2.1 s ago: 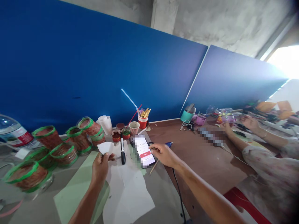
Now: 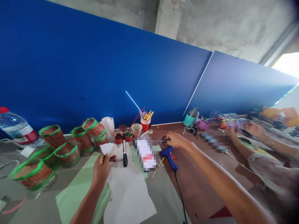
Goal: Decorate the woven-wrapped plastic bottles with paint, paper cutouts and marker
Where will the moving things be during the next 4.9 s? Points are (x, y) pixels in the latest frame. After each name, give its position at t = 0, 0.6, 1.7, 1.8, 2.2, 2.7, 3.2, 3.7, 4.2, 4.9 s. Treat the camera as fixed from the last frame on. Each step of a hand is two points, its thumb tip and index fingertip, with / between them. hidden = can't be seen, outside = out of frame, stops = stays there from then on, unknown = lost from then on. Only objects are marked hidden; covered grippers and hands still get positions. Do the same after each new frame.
black-handled scissors: (163, 141) (142, 159) (126, 170) (126, 169) (126, 169) (125, 170) (124, 172) (126, 170) (124, 169) (128, 166)
small white paper piece: (108, 149) (110, 150) (120, 151) (119, 151) (117, 150) (113, 150) (108, 149) (108, 149) (103, 149) (101, 149)
left hand: (111, 152)/(111, 152) (113, 153)/(113, 151) (123, 156)/(122, 155) (122, 156)/(122, 156) (122, 155)/(120, 156) (118, 154)/(117, 153) (112, 152)/(112, 152) (114, 152)/(112, 150) (111, 151)/(109, 153) (107, 151)/(106, 154)
right hand: (168, 143)/(167, 142) (145, 159)/(146, 160) (128, 175)/(124, 180) (130, 172)/(126, 179) (134, 168)/(128, 180) (132, 169)/(127, 182) (132, 171)/(127, 184) (135, 169)/(128, 182) (133, 168)/(128, 182) (137, 165)/(132, 179)

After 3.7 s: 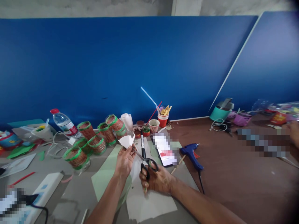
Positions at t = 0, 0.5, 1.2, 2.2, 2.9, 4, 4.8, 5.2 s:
black-handled scissors: (144, 162) (142, 161) (146, 158) (145, 159) (144, 159) (153, 151) (142, 170) (141, 171)
left hand: (132, 145)/(131, 143) (129, 144)/(128, 146) (127, 144)/(125, 146) (129, 145)/(129, 147) (131, 144)/(129, 145) (133, 146)/(130, 145) (129, 144)/(129, 146) (129, 144)/(126, 142)
right hand: (152, 162)/(146, 174) (150, 161)/(147, 174) (154, 159)/(150, 172) (153, 162)/(148, 173) (151, 159)/(149, 172) (149, 157)/(151, 160) (145, 169)/(145, 163) (144, 178)/(145, 173)

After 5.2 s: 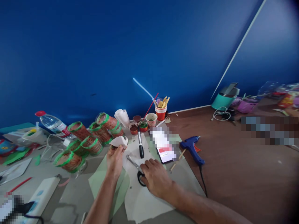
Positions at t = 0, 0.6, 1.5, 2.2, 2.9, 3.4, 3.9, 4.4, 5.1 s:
black-handled scissors: (139, 170) (141, 161) (152, 150) (156, 147) (141, 171) (140, 171) (146, 159) (143, 162) (143, 162)
small white paper piece: (119, 142) (115, 141) (133, 146) (142, 155) (130, 143) (131, 144) (139, 143) stops
left hand: (123, 144)/(121, 142) (118, 144)/(115, 142) (132, 147)/(132, 144) (133, 150)/(135, 151) (122, 144)/(121, 148) (123, 145)/(122, 148) (134, 149)/(134, 153) (136, 150)/(135, 154) (137, 152)/(137, 157)
right hand: (142, 178)/(143, 172) (145, 168)/(144, 164) (142, 164)/(145, 145) (148, 154)/(153, 145) (139, 186)/(138, 174) (135, 179)/(137, 175) (141, 161)/(142, 160) (136, 170)/(139, 165) (137, 169)/(140, 167)

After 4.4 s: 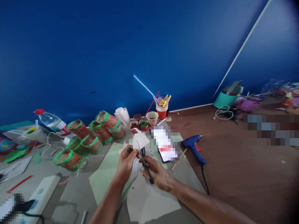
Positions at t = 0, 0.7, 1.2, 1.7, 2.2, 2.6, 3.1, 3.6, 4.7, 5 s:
black-handled scissors: (144, 162) (145, 161) (144, 161) (146, 160) (146, 159) (149, 156) (157, 149) (158, 147) (145, 163) (145, 162)
small white paper piece: (141, 141) (142, 142) (142, 142) (143, 145) (144, 144) (137, 144) (140, 148) (146, 156) (141, 147) (143, 148)
left hand: (137, 149)/(136, 153) (138, 151)/(137, 157) (138, 150)/(137, 157) (140, 152)/(138, 158) (140, 153)/(138, 159) (135, 148)/(135, 153) (139, 152)/(139, 156) (143, 153)/(141, 157) (137, 147)/(134, 146) (140, 149)/(136, 147)
right hand: (137, 169)/(139, 164) (138, 169)/(141, 166) (139, 168)/(141, 166) (139, 167)/(141, 164) (140, 164)/(142, 164) (142, 159)/(146, 160) (148, 154)/(151, 146) (150, 152)/(154, 145) (141, 171)/(141, 166) (139, 169)/(142, 166)

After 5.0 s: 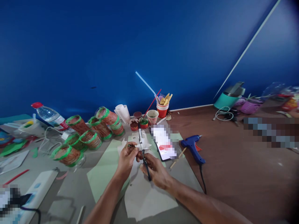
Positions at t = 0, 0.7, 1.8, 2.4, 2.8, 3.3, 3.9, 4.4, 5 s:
left hand: (139, 147)/(136, 145) (140, 147)/(136, 145) (139, 146)/(135, 145) (139, 145)/(135, 145) (139, 146)/(136, 146) (140, 147)/(139, 149) (137, 145)/(136, 150) stops

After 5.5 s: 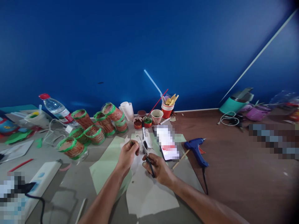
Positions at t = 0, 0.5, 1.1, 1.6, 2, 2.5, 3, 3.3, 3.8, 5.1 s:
left hand: (139, 143)/(138, 149) (138, 145)/(136, 151) (137, 146)/(136, 151) (138, 143)/(136, 149) (139, 142)/(139, 147) (142, 145)/(139, 150) (142, 148)/(140, 152) (142, 148)/(140, 152) (142, 148)/(140, 152) (142, 145)/(139, 150)

